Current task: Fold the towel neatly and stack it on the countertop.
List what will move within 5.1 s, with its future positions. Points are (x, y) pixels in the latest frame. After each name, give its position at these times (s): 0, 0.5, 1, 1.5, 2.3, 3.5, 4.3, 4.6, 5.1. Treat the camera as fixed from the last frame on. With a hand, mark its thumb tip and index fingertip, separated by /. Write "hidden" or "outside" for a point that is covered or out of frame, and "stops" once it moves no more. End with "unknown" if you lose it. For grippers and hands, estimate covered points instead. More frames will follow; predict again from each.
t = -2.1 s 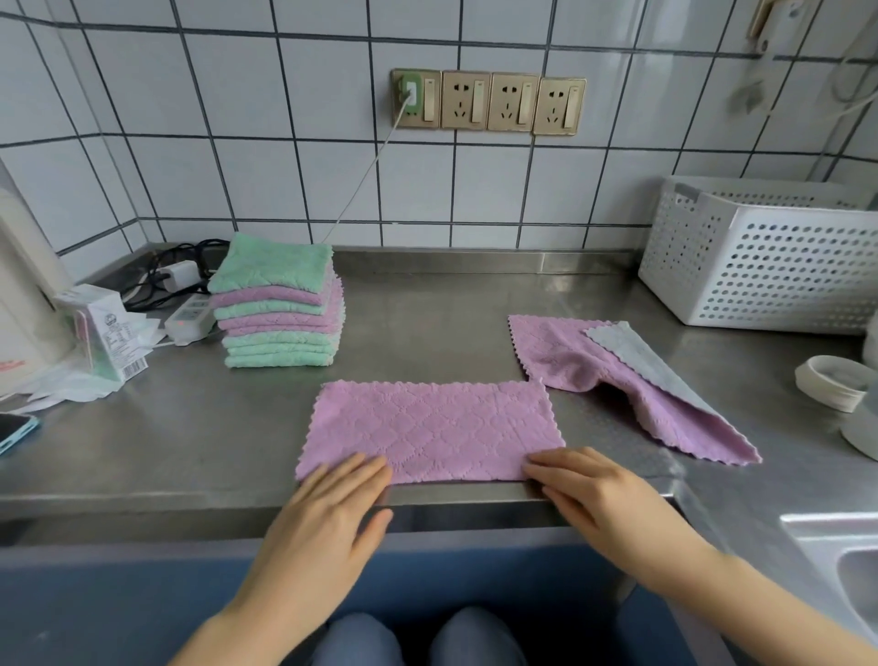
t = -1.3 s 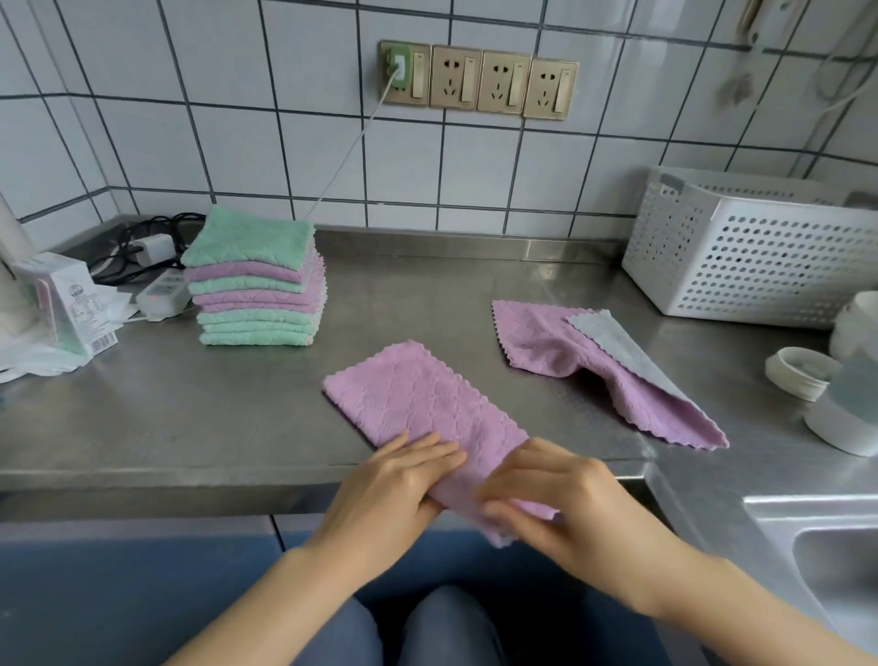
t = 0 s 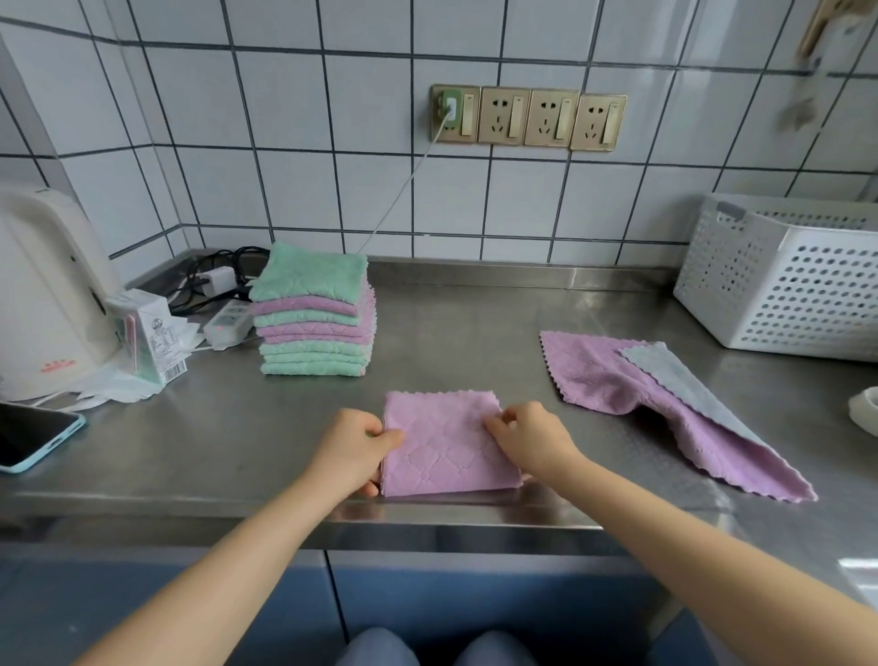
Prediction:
pink towel: (446, 442) (445, 438) (445, 441) (446, 438) (309, 249) (308, 265) stops
pink towel with grey back: (663, 398) (663, 398) (663, 398) (663, 398) (663, 398) (663, 398) (620, 388) (613, 380) (634, 415)
left hand: (400, 432)/(383, 452) (396, 421)/(382, 425) (404, 417)/(400, 393) (405, 427)/(386, 396) (270, 244)/(250, 222) (354, 290)/(358, 278) (638, 422)/(647, 383) (659, 442)/(650, 381) (582, 375)/(615, 371)
right hand: (490, 418)/(506, 444) (502, 412)/(507, 422) (502, 426)/(500, 411) (500, 417)/(508, 423) (361, 232)/(367, 217) (471, 317)/(456, 297) (734, 478)/(714, 461) (728, 436)/(719, 436) (668, 376)/(679, 385)

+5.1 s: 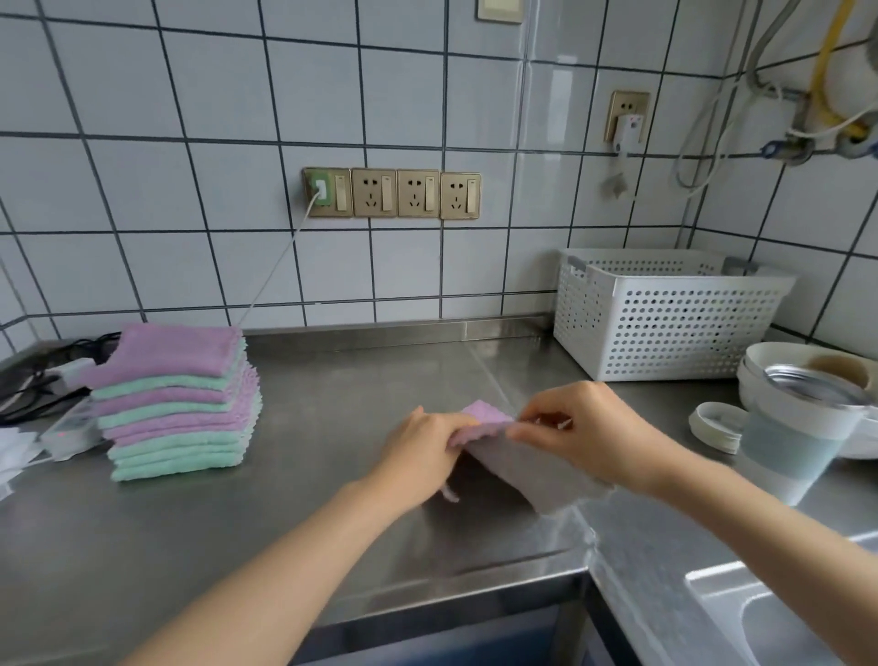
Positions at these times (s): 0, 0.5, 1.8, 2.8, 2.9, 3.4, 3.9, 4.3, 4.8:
pink towel with grey back: (519, 460) (407, 421) (383, 507) (366, 496) (367, 499) (370, 500) (368, 499) (359, 506) (369, 481)
left hand: (450, 434)/(480, 426) (257, 393)/(277, 388) (325, 447)/(299, 383) (297, 595)/(321, 536) (273, 609)/(303, 548) (228, 593)/(255, 587) (227, 593)/(246, 587) (224, 523)/(227, 522) (255, 456)/(242, 476)
right hand: (502, 432)/(517, 437) (528, 380)/(514, 374) (435, 424)/(443, 390) (449, 563)/(448, 542) (462, 571)/(460, 548) (513, 568)/(477, 549) (512, 557)/(488, 551) (491, 477)/(493, 484) (466, 434)/(471, 443)

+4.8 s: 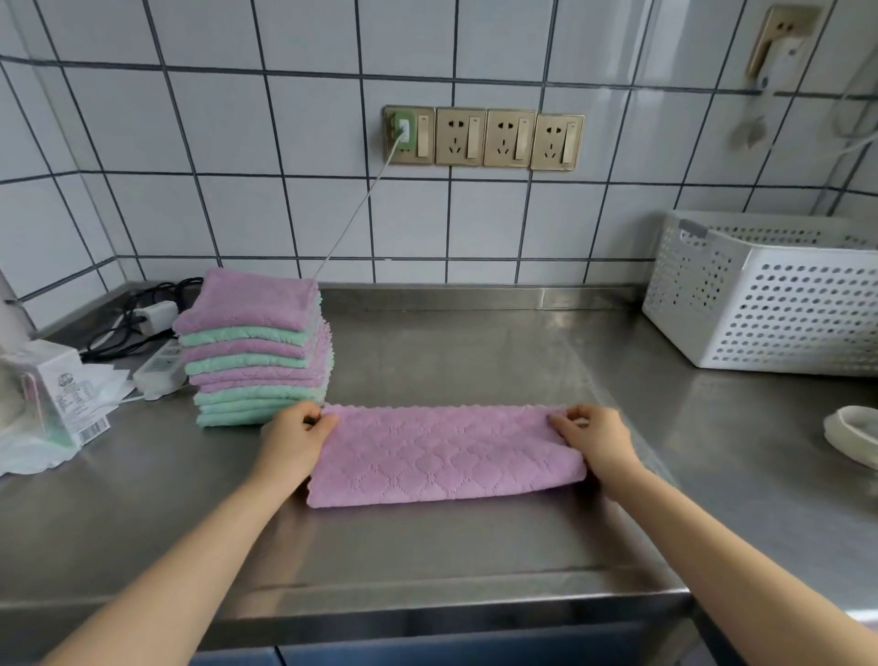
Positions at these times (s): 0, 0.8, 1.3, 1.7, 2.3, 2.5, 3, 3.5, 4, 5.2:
pink towel with grey back: (446, 453) (447, 450) (445, 453) (441, 453) (469, 542) (450, 552) (447, 550) (440, 467) (441, 470) (370, 346)
left hand: (332, 415)/(320, 435) (318, 430)/(310, 410) (375, 552)/(378, 477) (448, 524)/(447, 464) (384, 556)/(460, 523) (379, 586)/(441, 549) (357, 581)/(390, 552) (382, 463)/(363, 498) (391, 473)/(370, 486) (301, 339)/(279, 308)
right hand: (553, 415)/(557, 425) (581, 415)/(581, 410) (555, 515)/(531, 491) (566, 513)/(556, 509) (562, 562)/(520, 518) (546, 598)/(491, 542) (521, 587)/(495, 545) (493, 448)/(509, 480) (504, 462)/(510, 459) (412, 337)/(421, 360)

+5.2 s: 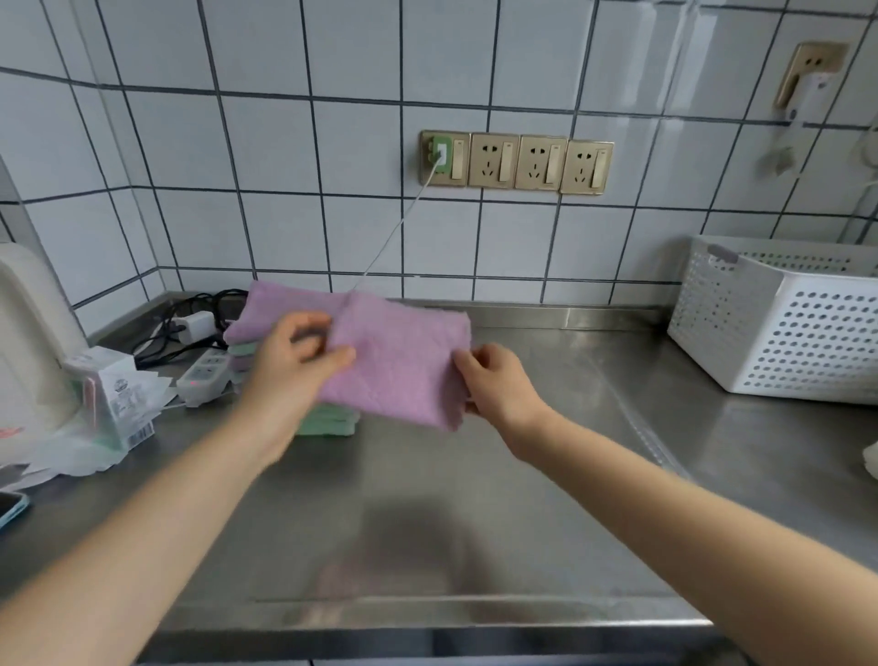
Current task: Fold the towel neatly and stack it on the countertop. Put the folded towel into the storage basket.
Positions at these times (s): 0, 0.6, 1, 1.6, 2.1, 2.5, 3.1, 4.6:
pink towel with grey back: (401, 360) (299, 317) (290, 327) (288, 388) (297, 387) (285, 391) stops
white perforated storage basket: (782, 319) (782, 319) (782, 319) (782, 319) (782, 319) (782, 319) (782, 319) (741, 299)
left hand: (352, 353)/(331, 322) (251, 315)/(241, 291) (259, 324)/(271, 301) (261, 328)/(271, 293) (229, 309)/(234, 299) (377, 253)/(381, 244) (716, 225)/(727, 223) (663, 216)/(668, 222)
right hand: (455, 354)/(465, 376) (355, 311)/(356, 294) (343, 316)/(332, 302) (328, 320)/(328, 307) (351, 313)/(350, 302) (498, 273)/(487, 274) (859, 223)/(842, 226) outside/(877, 232)

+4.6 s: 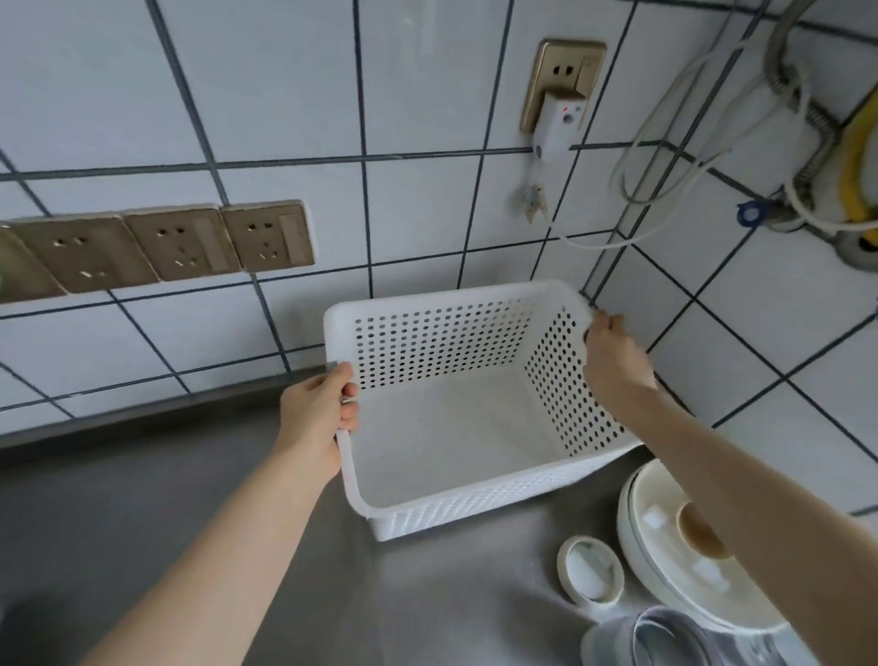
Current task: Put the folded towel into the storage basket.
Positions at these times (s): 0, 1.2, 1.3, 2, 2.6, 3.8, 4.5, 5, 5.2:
pink towel with grey back: outside outside outside outside outside outside outside (246, 490) (233, 517)
stack of green and pink towels: outside outside outside outside outside outside outside (221, 520) (213, 540)
white perforated storage basket: (473, 409) (270, 544) (272, 542) (287, 529) stops
left hand: (355, 366)/(360, 380) (9, 564)/(35, 568) (15, 565)/(41, 569) outside outside outside outside (51, 598)/(86, 580) (72, 619)/(94, 595)
right hand: (603, 359)/(603, 325) (401, 443)/(410, 455) (401, 446)/(408, 451) outside outside outside outside (189, 570)/(207, 544) (191, 571)/(207, 552)

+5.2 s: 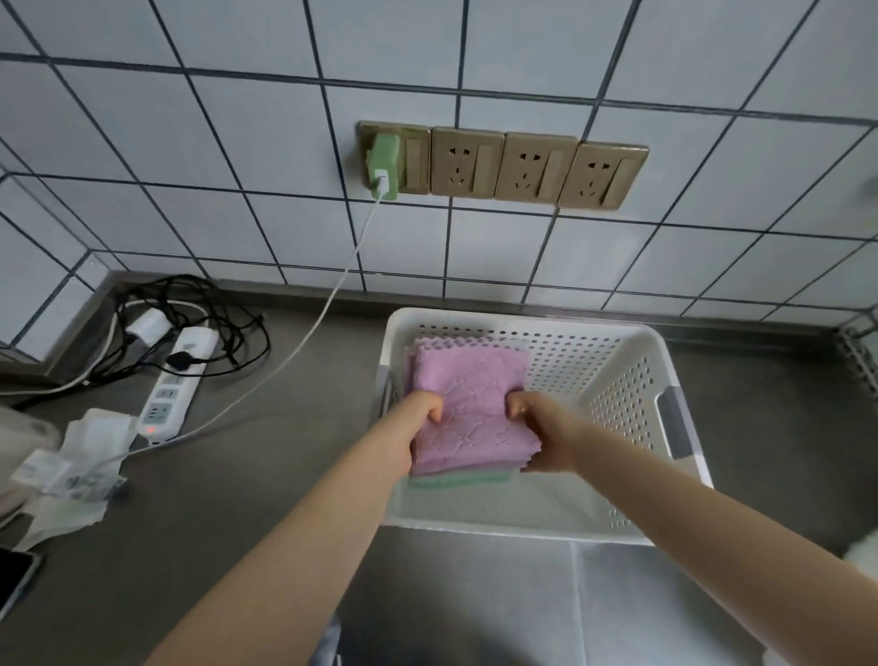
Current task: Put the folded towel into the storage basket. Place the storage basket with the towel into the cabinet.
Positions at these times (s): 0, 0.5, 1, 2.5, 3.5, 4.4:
pink towel with grey back: (471, 405) (469, 409) (460, 408) (296, 510) outside hidden
stack of green and pink towels: (469, 416) (469, 419) (459, 422) (300, 530) outside hidden
white perforated storage basket: (549, 428) (549, 428) (549, 428) (388, 504) outside hidden
left hand: (448, 429)/(441, 420) (418, 416)/(434, 337) (428, 422)/(477, 370) (181, 515)/(185, 521) outside unknown
right hand: (506, 431)/(497, 423) (495, 431)/(495, 430) (501, 412)/(523, 401) (543, 403)/(540, 402) outside unknown

